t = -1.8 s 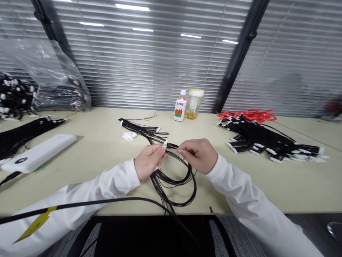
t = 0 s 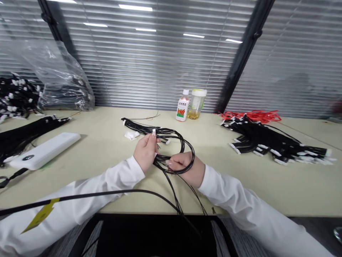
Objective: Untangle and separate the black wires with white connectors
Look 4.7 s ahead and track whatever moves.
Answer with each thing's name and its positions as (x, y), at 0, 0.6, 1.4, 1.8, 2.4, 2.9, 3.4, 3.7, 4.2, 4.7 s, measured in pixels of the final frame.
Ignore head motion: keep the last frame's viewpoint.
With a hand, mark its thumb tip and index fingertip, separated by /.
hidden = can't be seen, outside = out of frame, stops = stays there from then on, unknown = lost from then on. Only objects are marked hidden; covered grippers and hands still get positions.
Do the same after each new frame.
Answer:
looped black wire bundle with white connectors: (173, 155) (174, 156) (174, 155) (168, 150) (175, 163) (176, 169) (176, 172) stops
left hand: (155, 133)/(159, 143) (155, 133)/(160, 143) (156, 133)/(160, 143) (151, 131)/(155, 140) (159, 139)/(163, 149) (163, 142)/(165, 153) (165, 143)/(166, 155) stops
right hand: (167, 163)/(173, 174) (166, 164)/(171, 174) (167, 166)/(167, 171) (188, 147)/(187, 149) (188, 138)/(186, 141) (181, 150)/(184, 157) (181, 151)/(184, 157) (181, 149)/(184, 156) (184, 146)/(185, 151) (182, 150)/(180, 153)

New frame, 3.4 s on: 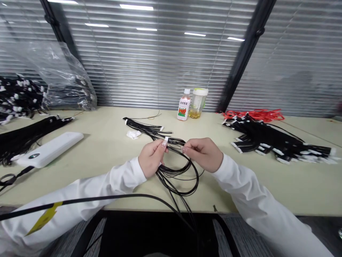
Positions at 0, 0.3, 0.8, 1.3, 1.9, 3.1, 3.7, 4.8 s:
looped black wire bundle with white connectors: (178, 170) (178, 170) (178, 170) (179, 171) (180, 173) (180, 178) (182, 178) (181, 180)
left hand: (167, 141)/(167, 153) (167, 142)/(168, 153) (167, 142)/(168, 153) (168, 143)/(169, 154) (171, 144)/(172, 156) (172, 148)/(174, 159) stops
right hand: (183, 149)/(185, 155) (183, 147)/(186, 154) (186, 144)/(187, 149) (184, 148)/(181, 151) (182, 145)/(181, 148) (179, 149)/(177, 152) (182, 148)/(181, 152) (177, 150)/(176, 158)

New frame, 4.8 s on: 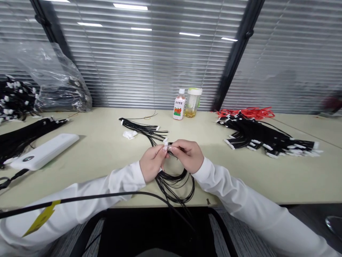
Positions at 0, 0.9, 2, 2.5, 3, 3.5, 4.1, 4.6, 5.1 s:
looped black wire bundle with white connectors: (175, 176) (169, 155) (169, 151) (170, 151) (169, 151) (170, 155) (172, 164) stops
left hand: (167, 147)/(168, 158) (151, 130)/(156, 140) (150, 130)/(155, 138) (150, 130)/(156, 139) (150, 130)/(155, 139) (154, 132)/(158, 143) (158, 136)/(161, 148) stops
right hand: (171, 148)/(170, 155) (166, 162)/(177, 171) (164, 160)/(163, 164) (164, 162)/(166, 167) (178, 156)/(178, 160) (193, 124)/(192, 120) (177, 143)/(180, 147) stops

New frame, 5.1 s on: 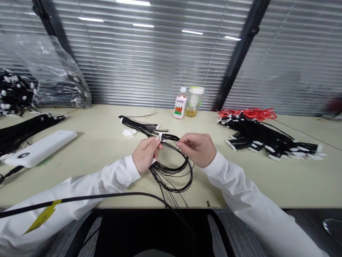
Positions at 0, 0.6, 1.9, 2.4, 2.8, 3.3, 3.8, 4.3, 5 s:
looped black wire bundle with white connectors: (173, 167) (173, 168) (168, 154) (171, 157) (168, 151) (173, 162) (173, 165) (173, 167) (173, 171)
left hand: (160, 137)/(162, 149) (160, 137)/(163, 149) (152, 131)/(156, 141) (156, 133)/(159, 144) (151, 129)/(154, 139) (159, 135)/(161, 147) (159, 137)/(162, 149) (160, 139)/(163, 150) (164, 142)/(165, 154)
right hand: (179, 144)/(179, 147) (179, 148)/(178, 151) (168, 159)/(175, 169) (163, 166)/(166, 172) (177, 155)/(177, 158) (200, 123)/(200, 118) (174, 144)/(179, 150) (174, 145)/(179, 152) (173, 147)/(176, 152)

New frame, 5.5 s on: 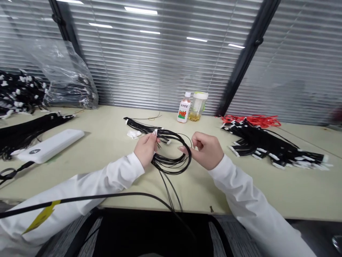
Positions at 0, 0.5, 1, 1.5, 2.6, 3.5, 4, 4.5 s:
looped black wire bundle with white connectors: (172, 157) (174, 157) (176, 158) (176, 159) (171, 152) (175, 167) (175, 168) (177, 174)
left hand: (156, 132)/(159, 143) (155, 132)/(159, 143) (157, 134)/(161, 145) (158, 134)/(161, 145) (152, 130)/(157, 140) (163, 138)/(164, 151) (164, 138)/(164, 151) (167, 141)/(168, 154)
right hand: (180, 151)/(196, 149) (167, 168)/(171, 176) (166, 169)/(169, 175) (164, 169)/(167, 176) (201, 132)/(199, 126) (178, 146)/(178, 149) (181, 147)/(179, 150) (179, 149)/(177, 151)

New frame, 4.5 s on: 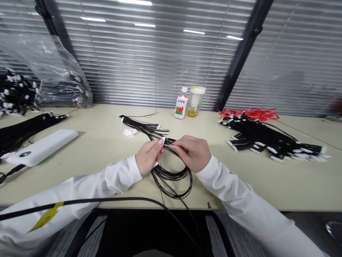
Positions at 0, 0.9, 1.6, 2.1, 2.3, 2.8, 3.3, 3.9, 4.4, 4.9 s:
looped black wire bundle with white connectors: (173, 172) (164, 155) (170, 159) (170, 159) (170, 154) (171, 160) (172, 163) (172, 167) (172, 169) (170, 163)
left hand: (162, 139)/(163, 152) (148, 128)/(152, 138) (152, 131)/(156, 142) (153, 132)/(157, 143) (149, 130)/(154, 141) (154, 132)/(158, 145) (157, 135)/(160, 147) (161, 138)/(162, 151) (161, 140)/(163, 152) (156, 132)/(159, 145)
right hand: (174, 147)/(172, 148) (184, 166)/(178, 169) (161, 166)/(161, 169) (160, 164)/(166, 170) (172, 158)/(173, 161) (195, 127)/(194, 121) (177, 144)/(180, 148) (176, 146)/(181, 153) (174, 148)/(179, 156) (174, 150)/(178, 149)

